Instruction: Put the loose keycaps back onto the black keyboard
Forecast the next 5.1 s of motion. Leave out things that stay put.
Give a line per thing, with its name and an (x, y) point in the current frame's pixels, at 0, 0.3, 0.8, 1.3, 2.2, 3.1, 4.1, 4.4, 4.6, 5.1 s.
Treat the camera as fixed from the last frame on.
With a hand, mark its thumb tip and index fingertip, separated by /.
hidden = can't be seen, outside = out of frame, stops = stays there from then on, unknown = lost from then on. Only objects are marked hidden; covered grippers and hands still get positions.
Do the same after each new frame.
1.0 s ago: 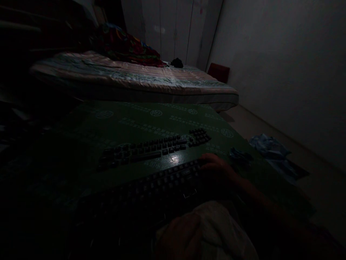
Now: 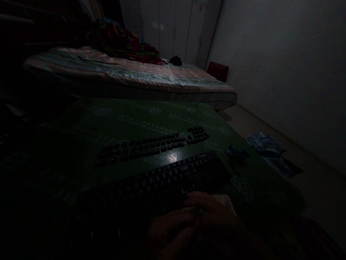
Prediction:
left hand: (193, 230)/(200, 225) (189, 230)/(188, 222) (183, 217)/(177, 204) (179, 214)/(175, 200) (187, 226)/(190, 220) (189, 230)/(192, 227) (190, 236)/(194, 231) (184, 219)/(192, 201) (189, 192)/(194, 176) (198, 185)/(200, 170)
right hand: (193, 229)/(182, 215) (195, 237)/(188, 231) (187, 232)/(183, 215) (188, 230)/(183, 211) (202, 175)/(201, 172) (200, 173)/(199, 170) stops

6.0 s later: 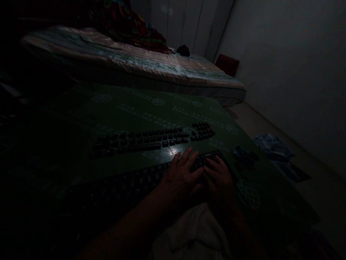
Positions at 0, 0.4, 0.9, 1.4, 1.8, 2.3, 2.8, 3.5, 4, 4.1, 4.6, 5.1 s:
left hand: (200, 185)/(203, 171) (199, 184)/(202, 170) (196, 179)/(199, 166) (193, 176)/(194, 161) (199, 181)/(202, 168) (205, 181)/(204, 171) (205, 179)/(206, 171) (204, 178)/(204, 171) (202, 184)/(204, 171) (202, 186)/(203, 172) (213, 239)/(209, 210) (194, 235)/(210, 217)
right hand: (206, 173)/(201, 169) (205, 172)/(202, 168) (206, 172)/(202, 168) (206, 172)/(203, 168) (205, 173)/(202, 169) (206, 173)/(202, 169) (208, 175)/(201, 169) (214, 171)/(210, 165) (217, 170)/(212, 165) (217, 170)/(212, 165) (216, 169)/(211, 165) (199, 256)/(186, 243)

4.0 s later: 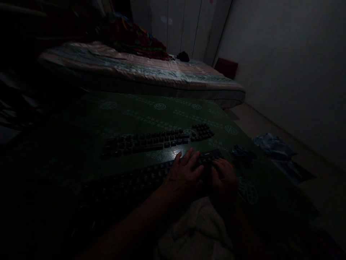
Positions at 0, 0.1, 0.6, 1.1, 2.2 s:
left hand: (201, 180)/(203, 169) (202, 183)/(202, 170) (212, 230)/(208, 204) (195, 228)/(209, 211) (198, 235)/(210, 213)
right hand: (215, 167)/(211, 163) (215, 167)/(211, 163) (214, 167)/(209, 163) (197, 240)/(185, 229) outside/(183, 250)

